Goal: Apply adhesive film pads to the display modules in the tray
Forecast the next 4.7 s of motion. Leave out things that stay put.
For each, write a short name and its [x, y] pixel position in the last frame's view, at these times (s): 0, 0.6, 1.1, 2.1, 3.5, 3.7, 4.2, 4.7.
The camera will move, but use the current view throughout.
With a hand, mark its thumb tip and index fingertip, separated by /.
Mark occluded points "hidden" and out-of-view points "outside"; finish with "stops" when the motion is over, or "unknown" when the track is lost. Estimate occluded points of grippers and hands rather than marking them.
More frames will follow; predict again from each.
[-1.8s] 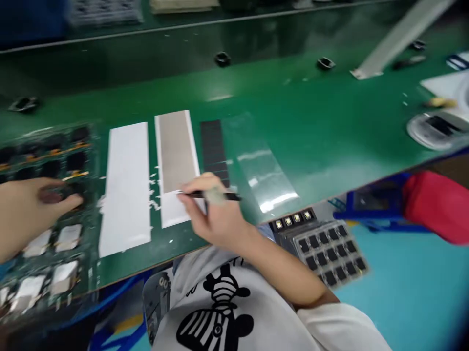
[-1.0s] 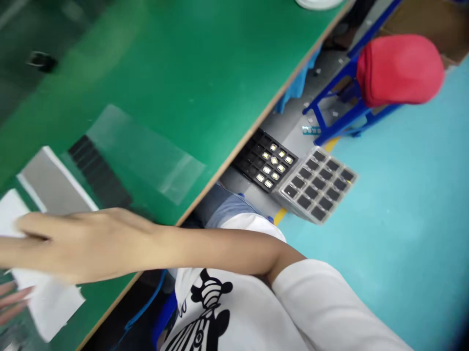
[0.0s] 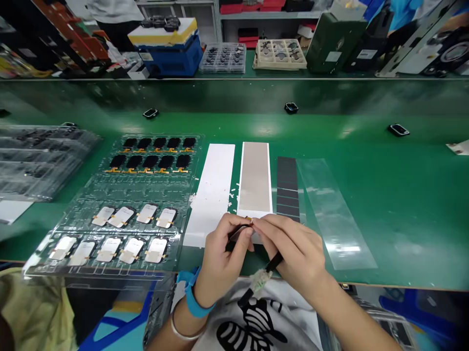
black tweezers with taped handle: [270, 266] [267, 194] [258, 201] [269, 210] [312, 198] [314, 199] [319, 198] [354, 203]
display module with orange flex cable: [240, 230] [262, 255] [250, 240] [234, 222] [268, 237] [269, 237] [268, 234] [253, 221]
beige adhesive film pad: hidden hidden hidden hidden hidden hidden [267, 207] [291, 199]
left hand: [247, 230]/[251, 228] [269, 253]/[273, 258] [256, 236]/[256, 235] [238, 219]/[235, 219] [270, 239]/[275, 240] [269, 238]/[275, 239] [268, 238]/[276, 236] [257, 217]/[254, 215]
right hand: [262, 232]/[253, 221] [247, 201]/[250, 208] [239, 203]/[239, 203] [242, 218]/[250, 227] [286, 197]/[293, 200] [286, 196]/[292, 200] [296, 195]/[301, 198] [323, 194]/[332, 199]

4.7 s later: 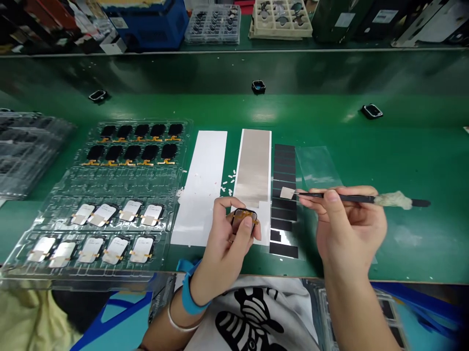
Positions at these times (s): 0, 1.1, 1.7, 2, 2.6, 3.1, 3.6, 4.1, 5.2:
black tweezers with taped handle: [361, 199] [309, 218] [307, 218] [322, 223] [348, 235] [342, 235] [383, 247] [352, 260] [336, 244]
display module with orange flex cable: [244, 219] [241, 218] [240, 219] [237, 221] [267, 232] [267, 231] [266, 236] [250, 227] [255, 224]
beige adhesive film pad: [287, 193] [246, 217] [245, 217] [241, 221] hidden hidden hidden hidden hidden
black adhesive film pad: hidden hidden hidden hidden hidden [290, 236] [298, 227] [256, 229] hidden
left hand: [249, 215]/[245, 212] [235, 214]/[241, 211] [236, 212]/[240, 212] [245, 213]/[239, 213] [273, 232]/[275, 233] [274, 232]/[273, 231] [274, 237]/[282, 230] [257, 224]/[271, 200] [252, 218]/[261, 187]
right hand: [324, 188]/[334, 193] [278, 212]/[287, 215] [276, 213]/[286, 214] [288, 216]/[300, 216] [307, 232]/[317, 230] [303, 235]/[311, 233] [330, 234]/[348, 238] [289, 240]/[313, 247] [279, 226]/[298, 230]

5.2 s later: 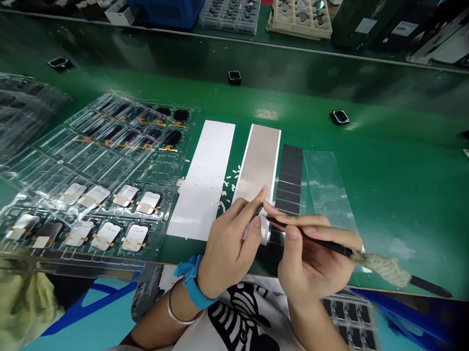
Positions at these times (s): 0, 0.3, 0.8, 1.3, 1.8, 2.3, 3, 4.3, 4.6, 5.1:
black tweezers with taped handle: [348, 253] [348, 252] [331, 244] [346, 248] [344, 253] [342, 256] [350, 256] [353, 267] [355, 267] [321, 243]
display module with orange flex cable: [259, 222] [261, 222] [258, 218] [260, 224] [262, 224] [261, 225] [260, 222] [161, 168] stops
display module with orange flex cable: [173, 137] [173, 137] [173, 137] [173, 137] [173, 137] [173, 137] [173, 137] [173, 137] [175, 134] [253, 227]
left hand: [257, 217]/[269, 186] [257, 217]/[269, 186] [262, 218]/[270, 187] [259, 219]/[267, 186] [257, 218]/[267, 185] [255, 217]/[267, 185] [260, 220]/[271, 190] [174, 141]/[168, 141] [174, 138]/[170, 133] [262, 228]/[264, 228]
right hand: [285, 228]/[309, 234] [284, 227]/[310, 234] [281, 223]/[311, 232] [287, 226]/[311, 232] [282, 229]/[309, 233] [279, 230]/[305, 235] [294, 228]/[322, 240] [286, 238]/[320, 251] [288, 239]/[321, 250] [289, 230]/[289, 217]

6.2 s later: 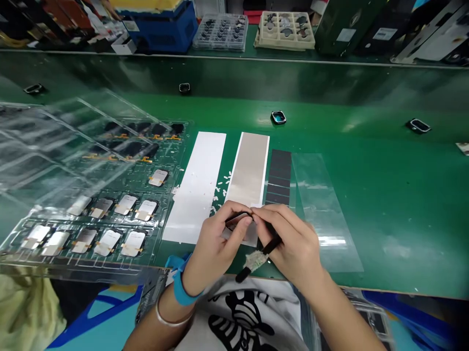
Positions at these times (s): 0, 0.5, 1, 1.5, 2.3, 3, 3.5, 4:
black tweezers with taped handle: [265, 252] [233, 179] [257, 187] [276, 199] [274, 217] [292, 195] stops
display module with orange flex cable: [238, 220] [175, 236] [195, 223] [219, 217] [221, 217] [250, 235] stops
left hand: [249, 218]/[254, 218] [192, 223]/[196, 220] [214, 215]/[215, 215] [233, 215]/[234, 215] [232, 214]/[233, 212] [252, 239]/[255, 240] stops
right hand: [259, 221]/[251, 213] [222, 185]/[228, 194] [215, 197]/[224, 209] [236, 209]/[238, 221] [236, 213]/[237, 221] [266, 195]/[273, 196] stops

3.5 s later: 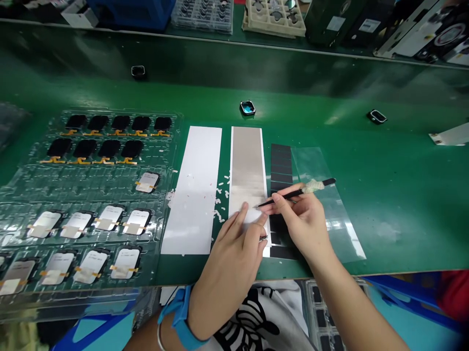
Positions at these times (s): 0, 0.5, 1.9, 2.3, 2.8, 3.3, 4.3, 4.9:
black tweezers with taped handle: [296, 193] [299, 193] [328, 222] [327, 223] [338, 225] [351, 236] [360, 239] [402, 296]
display module with orange flex cable: [262, 238] [261, 238] [249, 223] [250, 224] [245, 225] [269, 234] [268, 238] [260, 233]
beige adhesive film pad: hidden [253, 202] [253, 221] [253, 221] [247, 222] hidden hidden hidden
black adhesive film pad: hidden hidden hidden hidden hidden [286, 239] [295, 233] [279, 247]
left hand: [262, 241]/[267, 241] [263, 241]/[268, 243] [241, 216]/[246, 212] [243, 216]/[250, 216] [253, 217]/[243, 217] [277, 237]/[278, 236] [275, 238]/[281, 239] [268, 233]/[283, 214]
right hand: [273, 191]/[282, 194] [274, 192]/[280, 194] [296, 214]/[307, 216] [291, 215]/[303, 218] [303, 217]/[316, 218] [310, 234]/[321, 232] [318, 237]/[334, 236] [311, 261]/[363, 274]

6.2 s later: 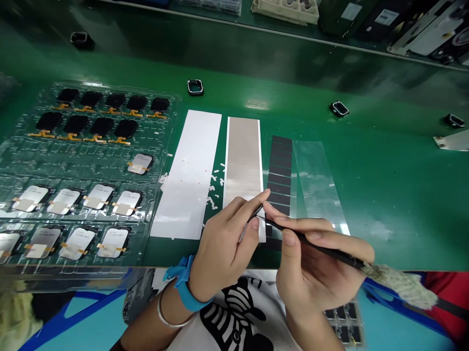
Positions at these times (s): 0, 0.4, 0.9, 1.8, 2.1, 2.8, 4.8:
black tweezers with taped handle: [350, 259] [352, 263] [353, 265] [350, 260] [348, 260] [343, 261] [333, 224]
display module with orange flex cable: [255, 218] [256, 218] [256, 217] [257, 216] [257, 216] [257, 216] [118, 166]
left hand: [255, 218]/[269, 189] [256, 218]/[270, 188] [256, 220]/[269, 188] [255, 219]/[268, 186] [255, 218]/[269, 185] [254, 219]/[270, 184] [132, 129]/[127, 123]
right hand: [281, 232]/[315, 240] [280, 232]/[315, 242] [279, 231]/[312, 241] [279, 231]/[314, 239] [277, 230]/[311, 238] [275, 230]/[307, 238] [289, 216]/[306, 211]

